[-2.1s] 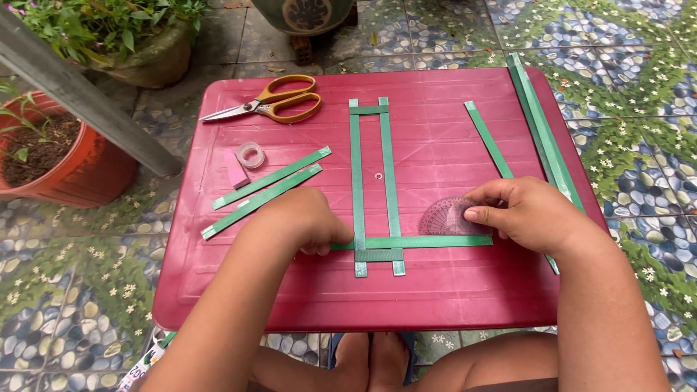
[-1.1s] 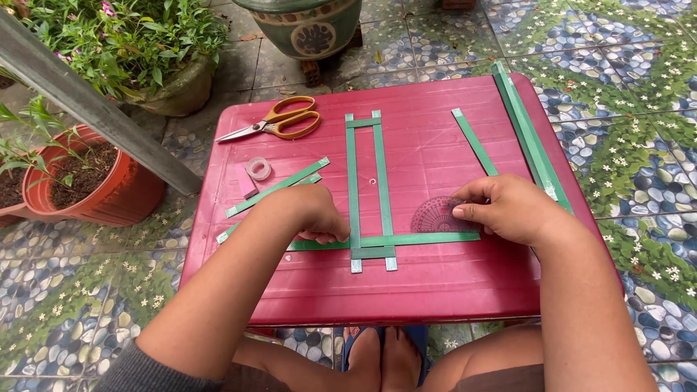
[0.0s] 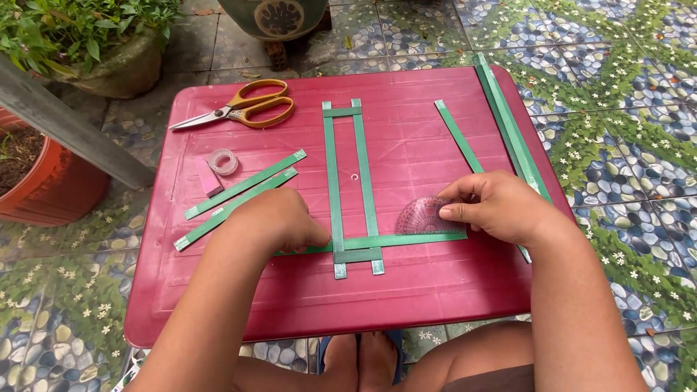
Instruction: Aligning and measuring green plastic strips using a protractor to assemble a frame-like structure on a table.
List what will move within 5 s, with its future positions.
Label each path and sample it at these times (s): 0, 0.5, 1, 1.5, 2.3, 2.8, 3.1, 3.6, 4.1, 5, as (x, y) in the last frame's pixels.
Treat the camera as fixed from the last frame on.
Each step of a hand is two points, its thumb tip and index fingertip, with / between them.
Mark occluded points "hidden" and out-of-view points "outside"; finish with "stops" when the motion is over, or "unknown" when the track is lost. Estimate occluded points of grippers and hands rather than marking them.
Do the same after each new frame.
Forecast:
left hand: (313, 246)/(305, 248) (317, 247)/(310, 247) (317, 248)/(311, 246) (311, 241)/(299, 248) (310, 240)/(317, 240) (310, 238)/(323, 238) (310, 240)/(323, 238) (312, 240)/(326, 237) (308, 240)/(324, 236) (308, 240)/(327, 241)

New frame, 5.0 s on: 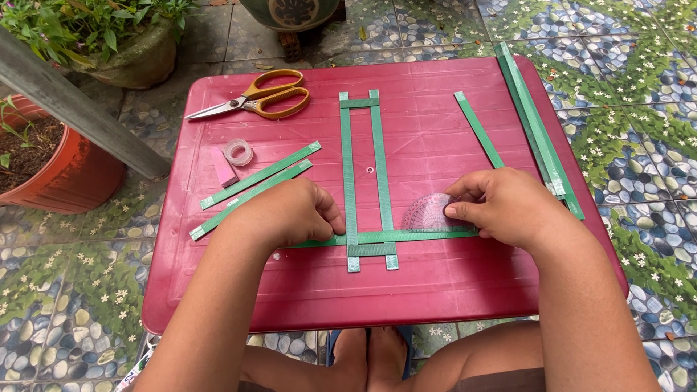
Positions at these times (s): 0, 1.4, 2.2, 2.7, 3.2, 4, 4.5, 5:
clear semicircular protractor: (435, 215) (435, 219) (428, 206) (389, 222) (319, 223) (318, 206) (320, 209) (327, 216)
left hand: (319, 236)/(339, 237) (357, 244)/(356, 236) (332, 203)/(328, 208) (386, 227)/(387, 203) (314, 206)/(325, 195) (309, 192)/(317, 187) (313, 195)/(322, 192) (322, 203)/(333, 200)
right hand: (450, 210)/(444, 208) (448, 206)/(446, 213) (447, 193)/(446, 202) (396, 211)/(387, 213) (393, 220)/(383, 219) (371, 311)/(380, 244) stops

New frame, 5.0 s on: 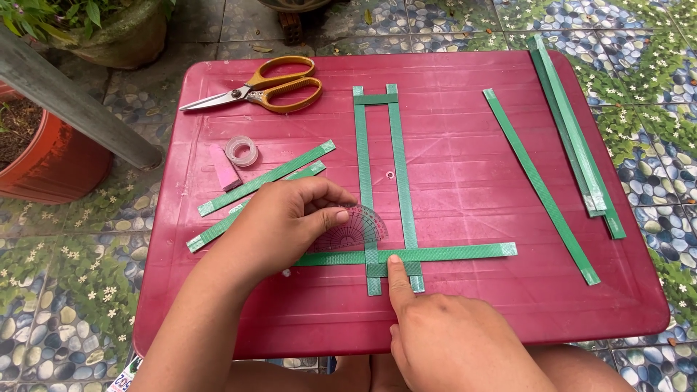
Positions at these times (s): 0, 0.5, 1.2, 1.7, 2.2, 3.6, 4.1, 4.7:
clear semicircular protractor: (348, 229) (306, 229) (308, 230) (309, 229) (308, 229) (311, 245) stops
left hand: (343, 214)/(354, 210) (301, 216)/(313, 207) (305, 215)/(315, 208) (305, 214)/(314, 207) (303, 215)/(316, 207) (308, 238)/(319, 222) stops
right hand: (398, 330)/(398, 261) (399, 326)/(397, 260) (394, 293)/(392, 256) (400, 292)/(395, 259) (401, 291)/(397, 261) (399, 285)/(402, 278) (398, 284)/(403, 279) (396, 295)/(394, 260)

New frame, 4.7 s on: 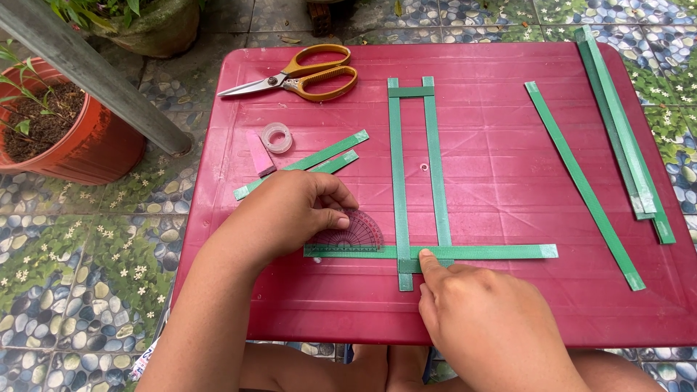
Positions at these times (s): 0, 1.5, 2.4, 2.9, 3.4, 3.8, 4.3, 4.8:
clear semicircular protractor: (345, 233) (434, 231) stops
left hand: (344, 224)/(352, 211) (426, 223)/(430, 210) stops
right hand: (429, 287)/(428, 253) (434, 291)/(428, 254) (433, 291)/(429, 259) (434, 291)/(429, 257) (435, 290)/(429, 256) (434, 291)/(429, 257) (435, 292)/(428, 256) (439, 298)/(427, 251)

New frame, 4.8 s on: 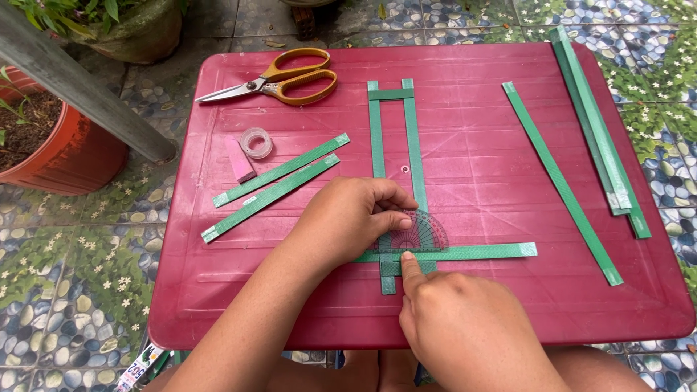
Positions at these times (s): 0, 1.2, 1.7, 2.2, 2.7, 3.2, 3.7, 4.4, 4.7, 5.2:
clear semicircular protractor: (412, 232) (411, 232) (410, 232) (410, 232) (496, 222) (497, 228) (494, 230) (493, 232) (492, 231) (492, 212)
left hand: (408, 224)/(412, 209) (407, 224)/(413, 209) (408, 223)/(412, 209) (408, 223)/(413, 210) (483, 216)/(486, 199) (493, 222)/(497, 205) (495, 224)/(495, 206) (495, 224)/(494, 206) (492, 224)/(493, 206) (488, 200)/(489, 187)
right hand: (420, 298)/(408, 252) (417, 309)/(410, 256) (417, 309)/(410, 256) (419, 309)/(410, 256) (417, 324)/(414, 251) (422, 319)/(410, 253) (418, 318)/(410, 264) (420, 319)/(412, 272) (420, 319)/(411, 257) (425, 309)/(410, 253)

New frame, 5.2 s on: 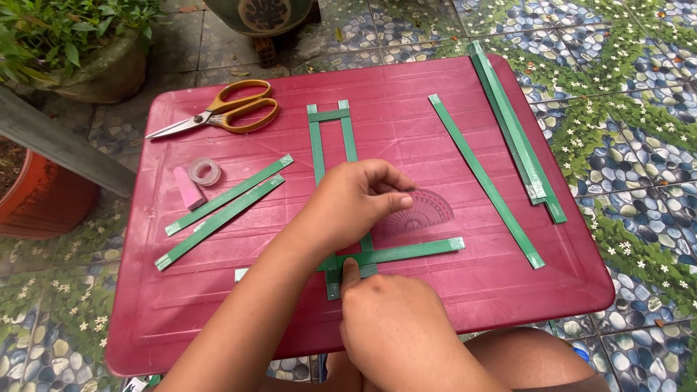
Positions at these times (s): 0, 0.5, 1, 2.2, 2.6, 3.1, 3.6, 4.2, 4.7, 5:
clear semicircular protractor: (415, 213) (388, 271) (432, 161) (436, 215) (440, 229) (431, 231) (429, 225) (413, 216) (365, 233) (348, 240)
green plastic strip: (351, 259) (351, 259) (351, 259) (351, 259) (346, 270) stops
left hand: (410, 203)/(410, 191) (358, 262)/(365, 246) (422, 379)/(373, 285) (404, 366)/(377, 273) (402, 361)/(374, 269) (398, 360)/(373, 270) (393, 347)/(373, 268) (386, 333)/(373, 266) (388, 336)/(372, 266) (391, 337)/(374, 268)
right hand: (366, 309)/(353, 259) (366, 282)/(354, 226) (451, 144)/(444, 130) (443, 197)/(435, 197) (438, 208)/(434, 215) (428, 212)/(424, 217) (431, 212)/(423, 207) (422, 201)/(412, 194) (371, 223)/(366, 211) (354, 232)/(347, 215)

